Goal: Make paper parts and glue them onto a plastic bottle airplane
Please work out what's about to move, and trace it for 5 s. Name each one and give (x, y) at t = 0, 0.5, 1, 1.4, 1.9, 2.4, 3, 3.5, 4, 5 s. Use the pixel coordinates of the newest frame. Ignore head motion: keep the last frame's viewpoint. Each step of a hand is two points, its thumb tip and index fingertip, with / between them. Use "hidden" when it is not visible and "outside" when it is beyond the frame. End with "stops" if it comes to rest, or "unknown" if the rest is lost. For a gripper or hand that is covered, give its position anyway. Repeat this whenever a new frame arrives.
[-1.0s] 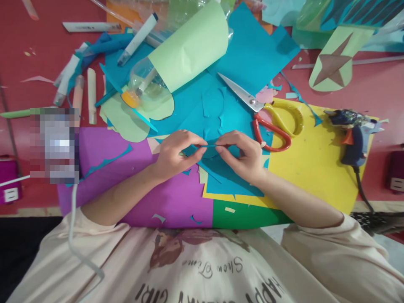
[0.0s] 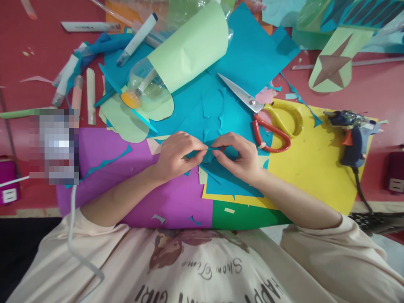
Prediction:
teal paper tail fin: (210, 151) (211, 154) (211, 153) (211, 154) (211, 155) (211, 151) (210, 151) (231, 135) (240, 118) (240, 118)
plastic bottle wrapped in green paper: (179, 60) (179, 60) (179, 60) (179, 60) (179, 60) (179, 60) (179, 60) (179, 60) (177, 59) (194, 72)
left hand: (207, 150)/(205, 153) (210, 153)/(207, 153) (209, 153)/(207, 153) (209, 153)/(206, 154) (209, 153)/(206, 156) (207, 150)/(205, 150) (206, 150)/(204, 154) (197, 143)/(203, 132) (155, 110)/(132, 65) (191, 133)/(185, 98)
right hand: (212, 151)/(212, 153) (211, 153)/(211, 157) (212, 152)/(212, 156) (212, 154)/(212, 158) (212, 155)/(210, 159) (216, 150)/(214, 154) (213, 150)/(211, 154) (236, 124)/(233, 123) (258, 102)/(252, 94) (255, 106)/(260, 86)

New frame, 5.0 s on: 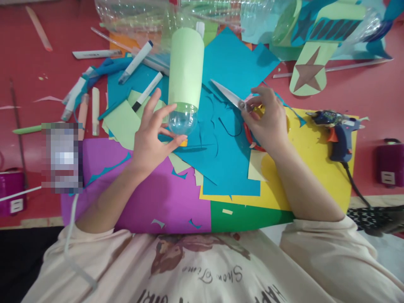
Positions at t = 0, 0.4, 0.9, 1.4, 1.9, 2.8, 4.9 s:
plastic bottle wrapped in green paper: (185, 86) (203, 101) (205, 108) (201, 111) (200, 110) (201, 113) (207, 139)
left hand: (186, 138)/(178, 108) (203, 158)/(199, 129) (194, 149)/(188, 112) (197, 155)/(190, 110) (198, 156)/(188, 104) (199, 160)/(196, 116) (197, 170)/(215, 174)
right hand: (243, 111)/(246, 94) (246, 108)/(245, 99) (214, 138)/(215, 114) (211, 143)/(207, 115) (211, 143)/(207, 111) (209, 147)/(213, 107) unknown

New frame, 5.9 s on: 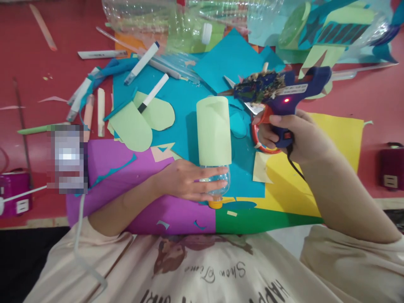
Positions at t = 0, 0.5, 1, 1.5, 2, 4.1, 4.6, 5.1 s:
teal paper tail fin: (238, 124) (238, 124) (238, 124) (238, 124) (238, 124) (238, 124) (238, 124) (248, 125)
dark blue hot glue gun: (285, 96) (275, 106) (285, 106) (291, 106) (273, 112) hidden (345, 137) (345, 137)
left hand: (201, 179)/(221, 184) (203, 177)/(222, 183) (202, 176)/(222, 182) (199, 176)/(224, 181) (202, 176)/(222, 182) (200, 180)/(222, 185) (201, 181)/(223, 184) (194, 171)/(223, 177)
right hand: (263, 121)/(266, 127) (256, 128)/(265, 136) (263, 129)/(271, 137) (267, 130)/(274, 136) (254, 133)/(260, 140) (300, 132)/(303, 140) (233, 131)/(235, 121) (247, 127)/(244, 116)

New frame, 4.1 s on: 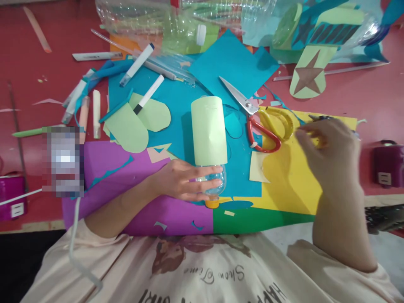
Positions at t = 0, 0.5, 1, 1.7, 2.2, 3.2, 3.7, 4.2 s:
teal paper tail fin: (234, 125) (234, 125) (242, 126) (219, 92) (218, 95) (212, 94) (215, 94) (217, 96)
left hand: (197, 180)/(218, 185) (197, 181)/(219, 185) (191, 171)/(220, 177) (191, 169)/(214, 174) (190, 169)/(212, 173) (195, 171)/(218, 178) stops
right hand: (295, 131)/(298, 139) (229, 132)/(232, 122) (242, 128)/(239, 116) (225, 80)/(213, 83) (224, 86)/(220, 82) (200, 70)/(206, 83) (212, 105)/(211, 86) (227, 97)/(220, 91)

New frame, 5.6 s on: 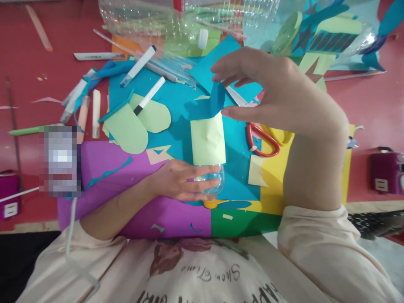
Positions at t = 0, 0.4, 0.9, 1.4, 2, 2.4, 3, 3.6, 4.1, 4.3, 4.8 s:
teal paper tail fin: (215, 101) (214, 101) (217, 102) (215, 102) (216, 101) (210, 102) (208, 106) (206, 107) (192, 111) (192, 110) (214, 107)
left hand: (195, 174)/(216, 181) (193, 175)/(218, 181) (193, 175)/(218, 181) (198, 180)/(215, 187) (196, 173)/(214, 153) (204, 137)/(201, 96) (202, 141)/(201, 107) (201, 141)/(199, 114) (199, 142)/(194, 109) (198, 143)/(193, 109) (202, 141)/(205, 115)
right hand: (223, 111)/(205, 85) (222, 103)/(211, 80) (231, 100)/(229, 90) (212, 127)/(208, 113) (211, 132)/(208, 109) (208, 137)/(203, 109) (206, 139)/(204, 109) (207, 140)/(200, 113) (206, 140)/(197, 114) (206, 139)/(199, 113) (206, 139)/(204, 119)

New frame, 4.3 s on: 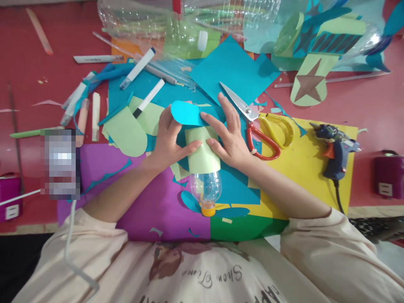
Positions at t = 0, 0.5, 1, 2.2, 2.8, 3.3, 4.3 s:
teal paper tail fin: (191, 114) (213, 111) (191, 113) (200, 112) stops
left hand: (197, 146)/(192, 112) (201, 145)/(204, 119) (199, 146)/(196, 113) (200, 144)/(202, 123) (200, 142)/(204, 124) (200, 143)/(200, 119) (201, 146)/(198, 116)

